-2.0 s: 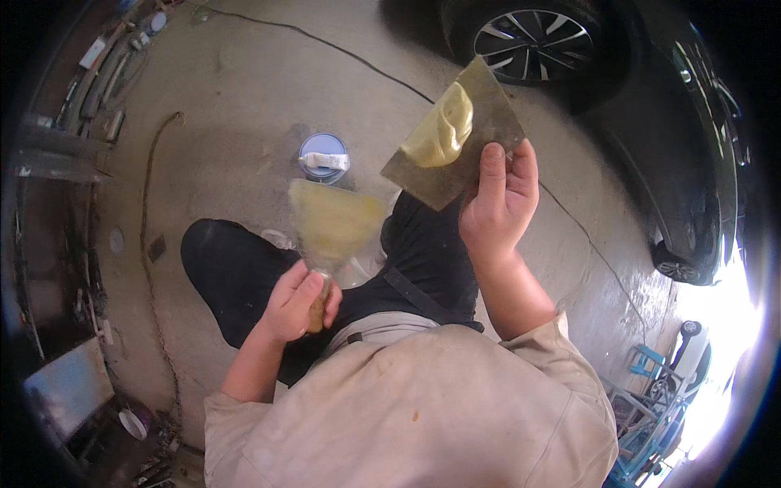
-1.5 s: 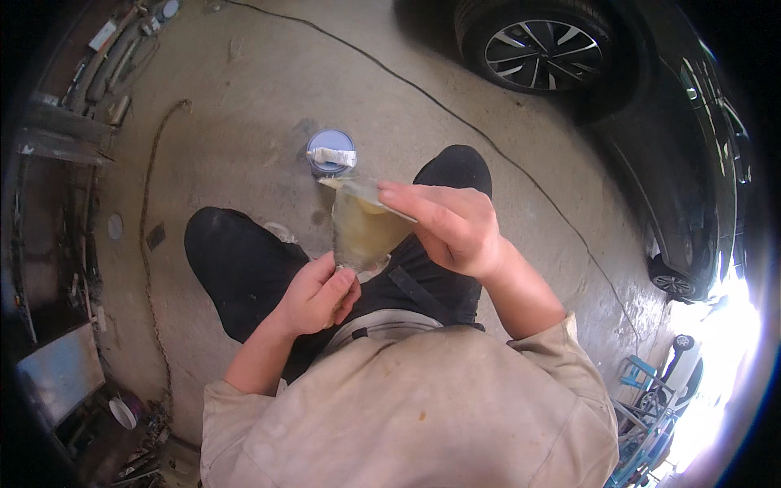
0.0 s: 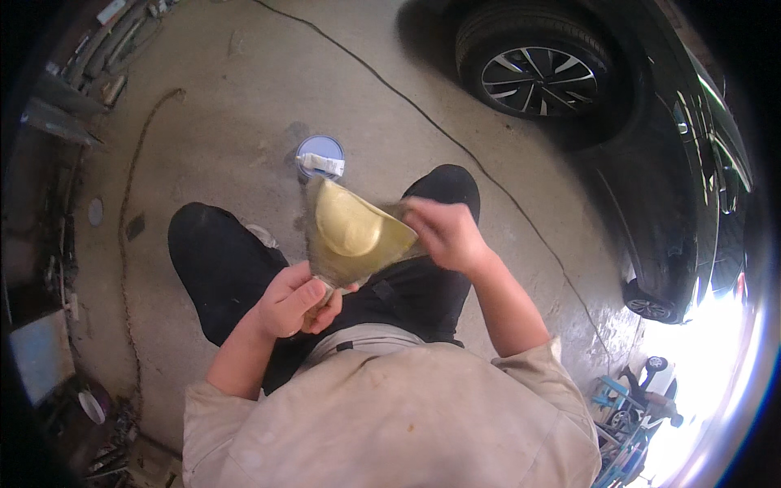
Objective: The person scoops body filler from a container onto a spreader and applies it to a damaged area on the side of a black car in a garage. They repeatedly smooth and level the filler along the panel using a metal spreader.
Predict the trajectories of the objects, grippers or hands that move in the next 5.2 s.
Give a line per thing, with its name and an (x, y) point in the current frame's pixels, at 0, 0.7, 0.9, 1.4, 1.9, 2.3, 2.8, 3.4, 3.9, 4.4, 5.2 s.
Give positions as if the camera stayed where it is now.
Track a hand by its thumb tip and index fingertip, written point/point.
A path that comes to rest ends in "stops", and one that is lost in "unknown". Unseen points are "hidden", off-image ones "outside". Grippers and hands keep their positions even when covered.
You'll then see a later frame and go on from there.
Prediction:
wooden-handled putty knife with yellow filler: (347, 246) (340, 208) (333, 232) (358, 251) (365, 255) (361, 244) (363, 251) (353, 242) (309, 224) (330, 236) (331, 250)
rectangular metal spreader: (400, 228) (390, 271) (415, 179) (437, 188) (471, 178) (465, 223) (474, 180) (451, 188) (404, 208) (397, 209) (376, 236)
left hand: (320, 280)/(350, 286) (296, 244)/(341, 259) (298, 267)/(336, 282) (334, 277)/(352, 286) (339, 286)/(361, 292) (327, 274)/(360, 283) (329, 285)/(357, 293) (321, 276)/(341, 286) (285, 269)/(315, 272) (299, 272)/(331, 277) (313, 284)/(332, 287)
right hand: (412, 217)/(407, 203) (385, 215)/(368, 240) (433, 172)/(424, 164) (435, 210)/(443, 195) (461, 214)/(478, 182) (437, 259)/(451, 237) (466, 220)/(477, 193) (446, 229)/(454, 206) (421, 229)/(418, 209) (429, 229)/(411, 195) (424, 254)/(388, 224)

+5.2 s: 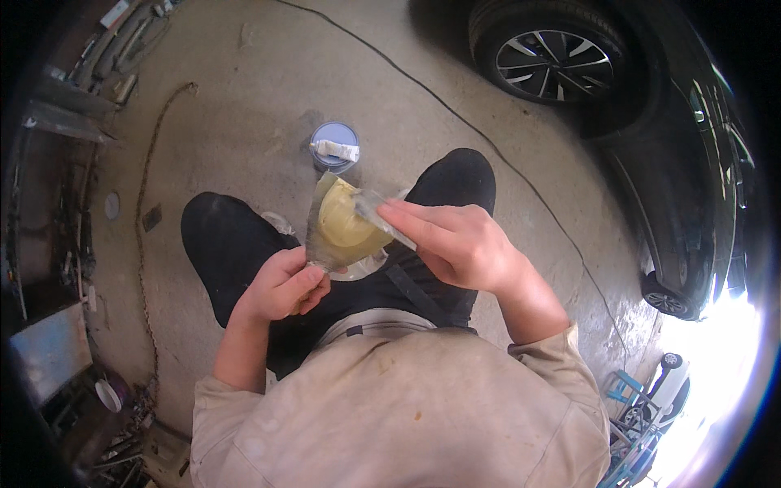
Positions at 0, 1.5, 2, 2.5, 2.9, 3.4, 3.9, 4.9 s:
wooden-handled putty knife with yellow filler: (339, 234) (353, 230) (277, 195) (259, 193) (178, 166) (207, 169) (248, 233) (274, 205)
rectangular metal spreader: (382, 218) (386, 200) (401, 200) (344, 211) (245, 188) (263, 184) (290, 249) (323, 225)
blue can of body filler: (334, 146) (334, 146) (334, 146) (334, 146) (334, 146) (347, 182) (342, 165) (353, 158)
white hardener tube: (337, 150) (337, 150) (337, 150) (337, 150) (337, 150) (350, 197) (344, 178) (344, 167)
left hand: (320, 268)/(341, 272) (331, 262)/(352, 266) (296, 231)/(312, 208) (305, 253)/(290, 209) (218, 210)/(206, 186) (233, 178)/(216, 186) (263, 256)/(258, 245) (301, 229)/(289, 221)
right hand: (432, 238)/(392, 206) (419, 222)/(408, 200) (421, 210)/(421, 191) (360, 224)/(357, 204) (392, 128)/(371, 133) (377, 182)/(361, 186) (370, 171)/(366, 180) (368, 165)/(384, 161)

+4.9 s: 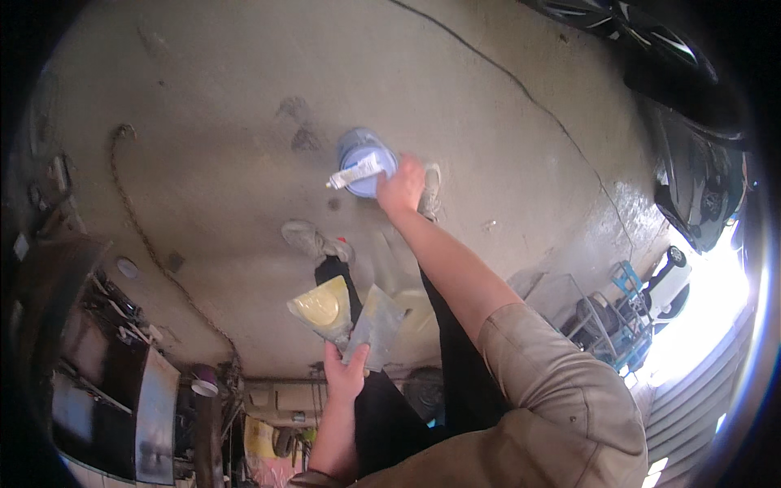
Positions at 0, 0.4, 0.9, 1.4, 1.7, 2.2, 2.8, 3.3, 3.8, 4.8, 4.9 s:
wooden-handled putty knife with yellow filler: (328, 316) (332, 319) (335, 318) (338, 313) (336, 310) (334, 309) (303, 427) outside outside outside outside
rectangular metal spreader: (377, 327) (381, 331) (381, 332) (385, 329) (383, 325) (383, 326) (380, 434) outside outside outside outside
blue can of body filler: (365, 162) (365, 160) (365, 160) (365, 160) (373, 163) (369, 158) (458, 174) (584, 191) (358, 204) (188, 404) (203, 414)
white hardener tube: (356, 172) (351, 174) (369, 178) (370, 173) (374, 175) (368, 173) (458, 189) hidden hidden hidden hidden
left hand: (366, 346)/(348, 327) (368, 351)/(350, 330) (370, 351)/(352, 330) (375, 347)/(356, 327) (372, 344)/(355, 324) (373, 346)/(355, 324) (364, 460)/(333, 434) outside outside outside outside/(357, 487)
right hand: (385, 172)/(401, 157) (371, 182)/(359, 163) (387, 180)/(385, 158) (394, 153)/(407, 139) (407, 141)/(397, 151) (377, 160)/(377, 169) (461, 180)/(465, 178) (565, 125)/(561, 118) (231, 208)/(262, 162) (194, 412)/(190, 407) (207, 425)/(204, 420)

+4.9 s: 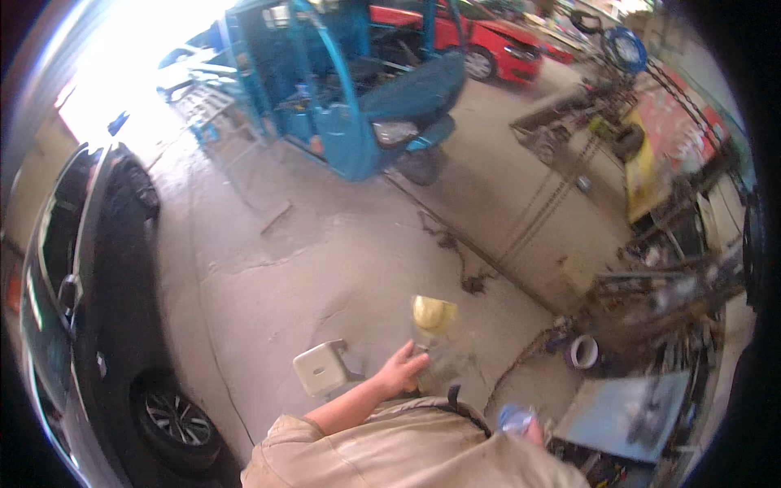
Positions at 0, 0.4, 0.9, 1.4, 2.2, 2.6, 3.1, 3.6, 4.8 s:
wooden-handled putty knife with yellow filler: (431, 321) (399, 258) (396, 188) (426, 121) (483, 74) (491, 69) (492, 41) (480, 30) (546, 36)
rectangular metal spreader: (447, 364) (424, 288) (425, 210) (443, 131) (494, 84) (503, 78) (502, 46) (490, 36) (547, 39)
blue can of body filler: (516, 421) (524, 339) (489, 252) (503, 168) (545, 162) (534, 122) (520, 72) (521, 67) (560, 89)
white hardener tube: hidden (529, 346) (492, 257) (510, 171) (544, 162) (532, 123) (520, 74) (521, 69) (562, 89)
left hand: (425, 359)/(409, 348) (402, 285)/(403, 274) (404, 198)/(400, 203) (428, 116)/(427, 134) (484, 69)/(481, 81) (493, 70)/(491, 74) (493, 41)/(493, 45) (483, 31)/(482, 33) (543, 35)/(544, 38)
right hand: (527, 415)/(520, 421) (546, 331)/(541, 336) (504, 244)/(502, 249) (530, 151)/(523, 155) (560, 155)/(554, 161) (544, 117)/(539, 120) (531, 67)/(528, 69) (529, 64)/(526, 66) (574, 87)/(571, 92)

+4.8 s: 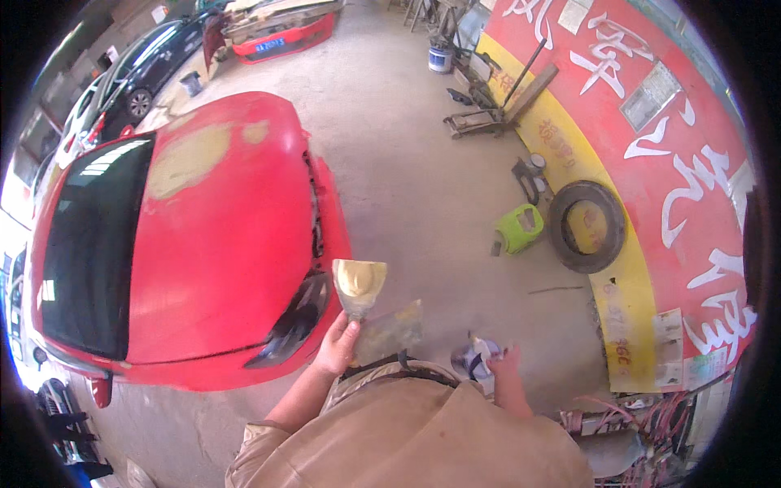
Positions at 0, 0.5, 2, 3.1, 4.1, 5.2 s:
wooden-handled putty knife with yellow filler: (358, 288) (404, 129) (302, 15) (218, 28) (160, 62) (134, 74)
rectangular metal spreader: (388, 333) (427, 154) (319, 16) (231, 24) (170, 57) (140, 72)
blue can of body filler: (477, 361) (506, 237) (402, 62) (301, 32) (213, 52) (182, 60)
white hardener tube: (482, 362) (512, 243) hidden (303, 30) (216, 50) (183, 59)
left hand: (354, 323)/(359, 305) (402, 143)/(401, 148) (306, 17)/(307, 19) (222, 26)/(223, 29) (163, 59)/(164, 62) (135, 73)/(137, 74)
right hand: (513, 344)/(504, 345) (537, 235)/(530, 240) (410, 49)/(407, 54) (307, 20)/(306, 25) (219, 43)/(219, 46) (187, 52)/(186, 55)

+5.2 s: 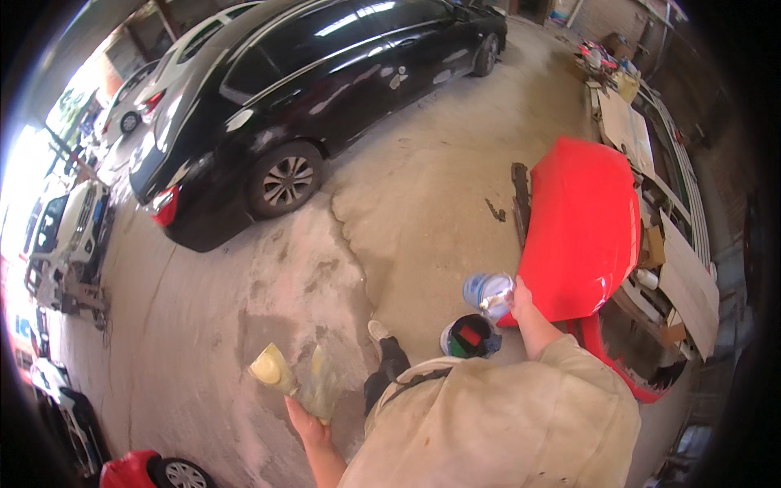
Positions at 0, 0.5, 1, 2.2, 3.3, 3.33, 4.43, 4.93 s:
wooden-handled putty knife with yellow filler: (276, 371) (291, 184) (350, 100) (454, 46) (465, 31) (465, 32) (470, 45) (472, 70)
rectangular metal spreader: (318, 383) (321, 210) (369, 122) (463, 57) (475, 39) (475, 39) (482, 51) (485, 72)
blue can of body filler: (489, 294) (488, 275) (489, 276) (512, 173) (528, 95) (528, 95) (521, 109) (504, 117)
white hardener tube: (495, 299) (491, 282) (487, 280) (511, 175) (529, 97) (528, 97) (520, 111) (505, 118)
left hand: (287, 399)/(295, 379) (288, 200)/(302, 195) (345, 108)/(355, 112) (451, 46)/(454, 52) (463, 31)/(466, 36) (463, 31)/(466, 37) (472, 40)/(471, 49) (472, 66)/(476, 72)
right hand: (519, 276)/(512, 288) (517, 256)/(510, 268) (515, 255)/(509, 262) (532, 170)/(526, 173) (541, 93)/(537, 95) (541, 93)/(537, 96) (522, 105)/(521, 114) (505, 114)/(504, 121)

